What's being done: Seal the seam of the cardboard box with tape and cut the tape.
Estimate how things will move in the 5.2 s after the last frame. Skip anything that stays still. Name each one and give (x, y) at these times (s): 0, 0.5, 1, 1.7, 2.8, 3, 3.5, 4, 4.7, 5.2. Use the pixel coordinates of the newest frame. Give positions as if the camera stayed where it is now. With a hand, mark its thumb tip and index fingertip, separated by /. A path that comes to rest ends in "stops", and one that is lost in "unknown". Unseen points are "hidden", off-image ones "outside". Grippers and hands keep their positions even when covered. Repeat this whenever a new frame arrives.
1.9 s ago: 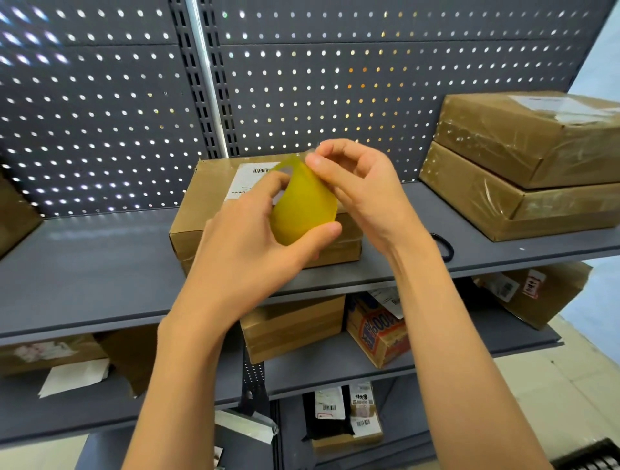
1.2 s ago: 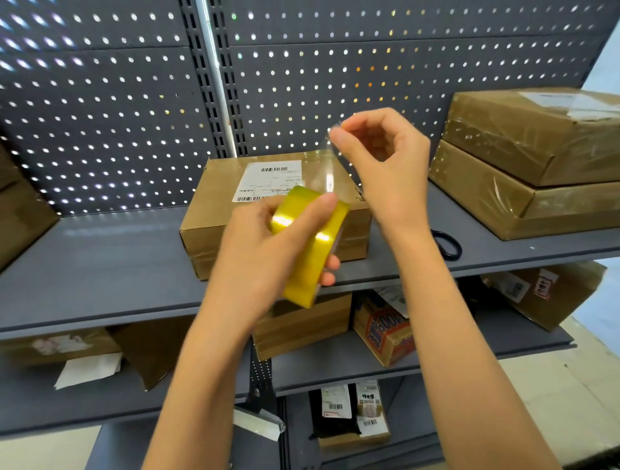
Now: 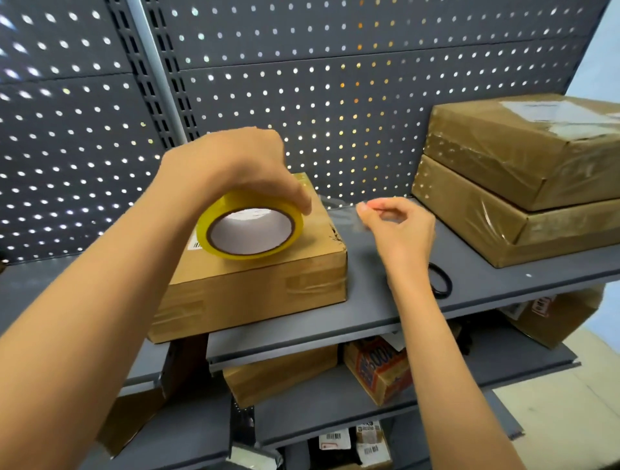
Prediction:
yellow tape roll: (250, 223) (256, 219) (257, 220) (259, 218) stops
black-handled scissors: (438, 279) (438, 279) (438, 279) (400, 265) (363, 277) (362, 283) (363, 272) (373, 273) (335, 274) (328, 264)
left hand: (321, 202)/(274, 191) (320, 208)/(286, 211) (308, 198)/(282, 205) (307, 187)/(279, 193) (307, 190)/(285, 201) (311, 196)/(288, 207) (306, 189)/(286, 200) (306, 191)/(281, 200) (300, 189)/(280, 196) (301, 190)/(281, 198)
right hand: (360, 203)/(365, 206) (341, 238)/(344, 235) (365, 234)/(364, 229) (407, 267)/(424, 266) (350, 298)/(396, 280) (346, 303)/(390, 281) (352, 285)/(400, 273) (361, 286)/(411, 274) (328, 282)/(374, 263) (333, 269)/(363, 249)

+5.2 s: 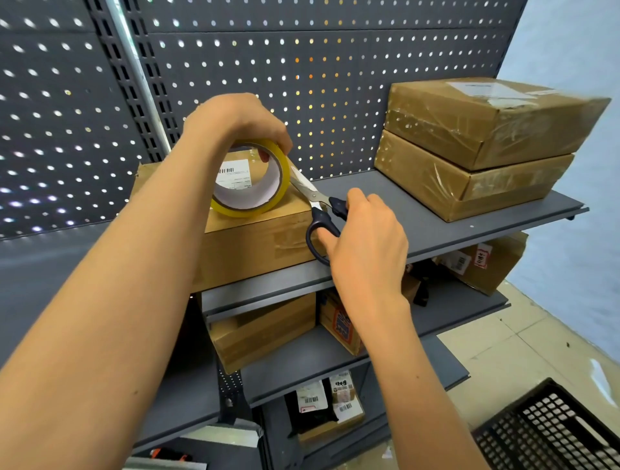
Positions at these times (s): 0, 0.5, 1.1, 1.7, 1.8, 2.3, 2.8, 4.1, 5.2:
yellow tape roll: (248, 177) (238, 179) (225, 180) (225, 182) (225, 183) (224, 194) (231, 216) (205, 189) (266, 183)
black-handled scissors: (320, 205) (307, 202) (365, 181) (357, 222) (383, 231) stops
left hand: (284, 152)/(267, 158) (276, 143)/(253, 149) (257, 136)/(232, 139) (260, 134)/(229, 138) (260, 133)/(230, 139) (246, 159)/(210, 184) (256, 180)/(226, 203) (251, 207)/(214, 216) (325, 149)/(284, 144)
right hand: (318, 219)/(343, 201) (312, 210)/(329, 195) (367, 193)/(394, 188) (369, 207)/(370, 210) (346, 182)/(338, 194) (257, 187)/(251, 178) (268, 191)/(261, 186) (282, 151)/(275, 153) (364, 177)/(359, 182)

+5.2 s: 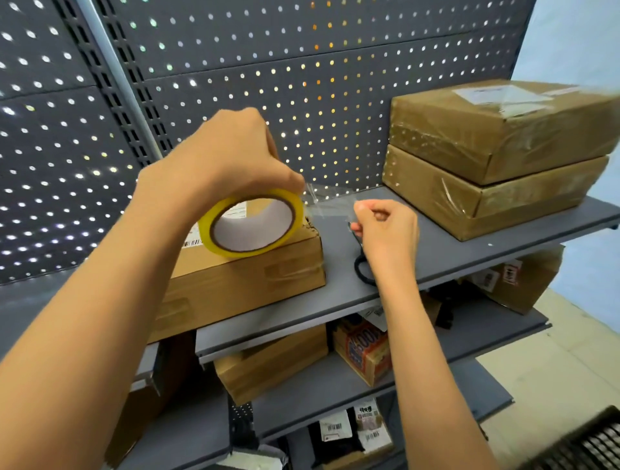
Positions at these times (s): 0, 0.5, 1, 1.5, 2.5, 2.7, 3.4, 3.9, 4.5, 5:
yellow tape roll: (252, 218) (240, 225) (242, 218) (244, 218) (243, 216) (243, 217) (245, 215) (246, 215) (241, 216) (233, 219)
black-handled scissors: (362, 264) (362, 264) (362, 264) (367, 253) (355, 258) (359, 272) (335, 294) (312, 268) (297, 241) (367, 209)
left hand: (307, 181)/(267, 178) (305, 182)/(267, 195) (296, 181)/(261, 178) (295, 182)/(256, 179) (294, 182)/(248, 185) (295, 180)/(253, 182) (295, 184)/(246, 187) (292, 180)/(243, 191) (277, 174)/(243, 167) (267, 174)/(237, 183)
right hand: (358, 202)/(353, 209) (323, 238)/(316, 242) (358, 224)/(356, 225) (369, 256)/(386, 256) (358, 267)/(378, 242) (358, 280)/(385, 257) (336, 288)/(379, 267) (321, 261)/(351, 235) (318, 237)/(341, 215) (376, 212)/(407, 201)

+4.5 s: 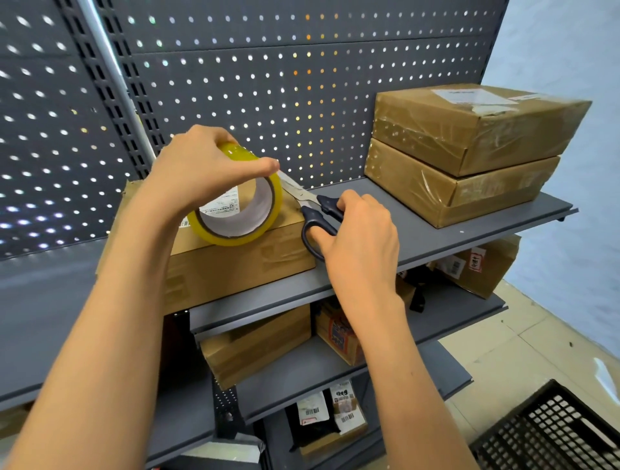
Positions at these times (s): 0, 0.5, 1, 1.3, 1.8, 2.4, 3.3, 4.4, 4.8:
yellow tape roll: (235, 198) (229, 199) (225, 200) (222, 202) (201, 205) outside (2, 323) stops
black-handled scissors: (314, 208) (369, 185) (343, 237) (342, 238) (352, 241) stops
left hand: (278, 155)/(241, 148) (270, 154)/(237, 163) (262, 152)/(225, 166) (255, 150)/(221, 169) (213, 149)/(206, 178) outside (133, 204)/(115, 209) (319, 197)/(297, 195) (319, 233)/(288, 215)
right hand: (314, 217)/(335, 198) (367, 196)/(394, 187) (351, 247)/(359, 244) (344, 240)/(357, 241) (324, 206)/(322, 198) (103, 219)/(119, 222) (223, 178)/(230, 177) (314, 202)/(289, 197) (315, 210)/(278, 193)

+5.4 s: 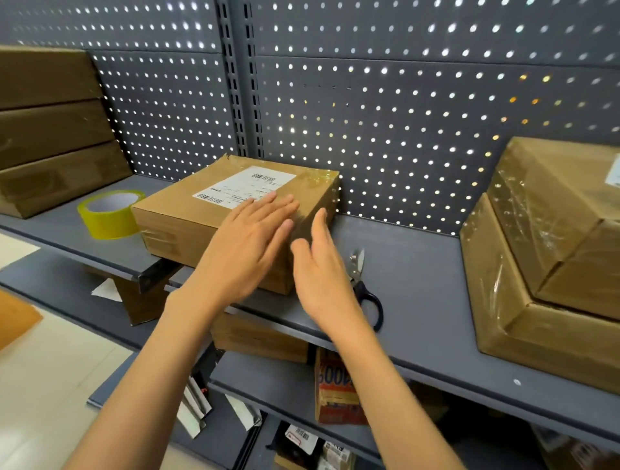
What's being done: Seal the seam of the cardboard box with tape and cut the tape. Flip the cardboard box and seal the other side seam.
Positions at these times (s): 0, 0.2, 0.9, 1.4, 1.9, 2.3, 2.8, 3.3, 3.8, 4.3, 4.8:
cardboard box with white label and torn corners: (240, 211) (240, 211) (240, 211) (240, 211) (246, 214) (244, 215) (239, 173) (219, 122) (221, 107) (242, 130) (252, 206)
left hand: (293, 223)/(297, 202) (289, 227)/(292, 209) (301, 234)/(312, 212) (269, 219)/(270, 210) (194, 190)/(192, 172) (188, 195)/(192, 191) (162, 181)/(182, 169) (168, 176)/(203, 174) (110, 151)/(155, 158) (144, 182)/(177, 186) (159, 205)/(173, 209)
right hand: (297, 236)/(318, 202) (273, 256)/(302, 235) (297, 218)/(321, 205) (295, 211)/(328, 201) (279, 208)/(320, 202) (275, 209)/(313, 220) (288, 184)/(314, 182) (155, 175)/(288, 187) (216, 196)/(294, 154) (186, 191)/(300, 205) (200, 225)/(286, 286)

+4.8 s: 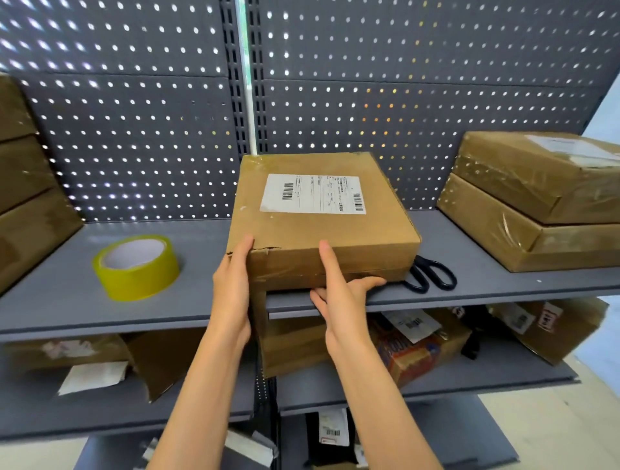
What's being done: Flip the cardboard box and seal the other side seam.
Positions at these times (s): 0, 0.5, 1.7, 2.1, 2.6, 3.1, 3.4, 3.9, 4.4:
yellow tape roll: (137, 266) (137, 266) (137, 266) (137, 266) (137, 266) (137, 266) (134, 256) (158, 229) (176, 217)
cardboard box with white label and torn corners: (322, 215) (314, 227) stops
left hand: (250, 233)/(258, 235) (247, 224)/(250, 241) (249, 250)/(254, 230) (250, 249)/(253, 232) (249, 255)/(240, 230) (192, 252)/(193, 235) (183, 274)/(170, 247) (172, 226)/(157, 203) (188, 225)/(165, 186)
right hand: (318, 239)/(382, 273) (327, 267)/(364, 272) (258, 246)/(259, 228) (259, 245)/(257, 229) (259, 247)/(248, 229) (260, 248)/(248, 238) (257, 247)/(246, 236) (246, 241)/(238, 225) (196, 189)/(216, 170)

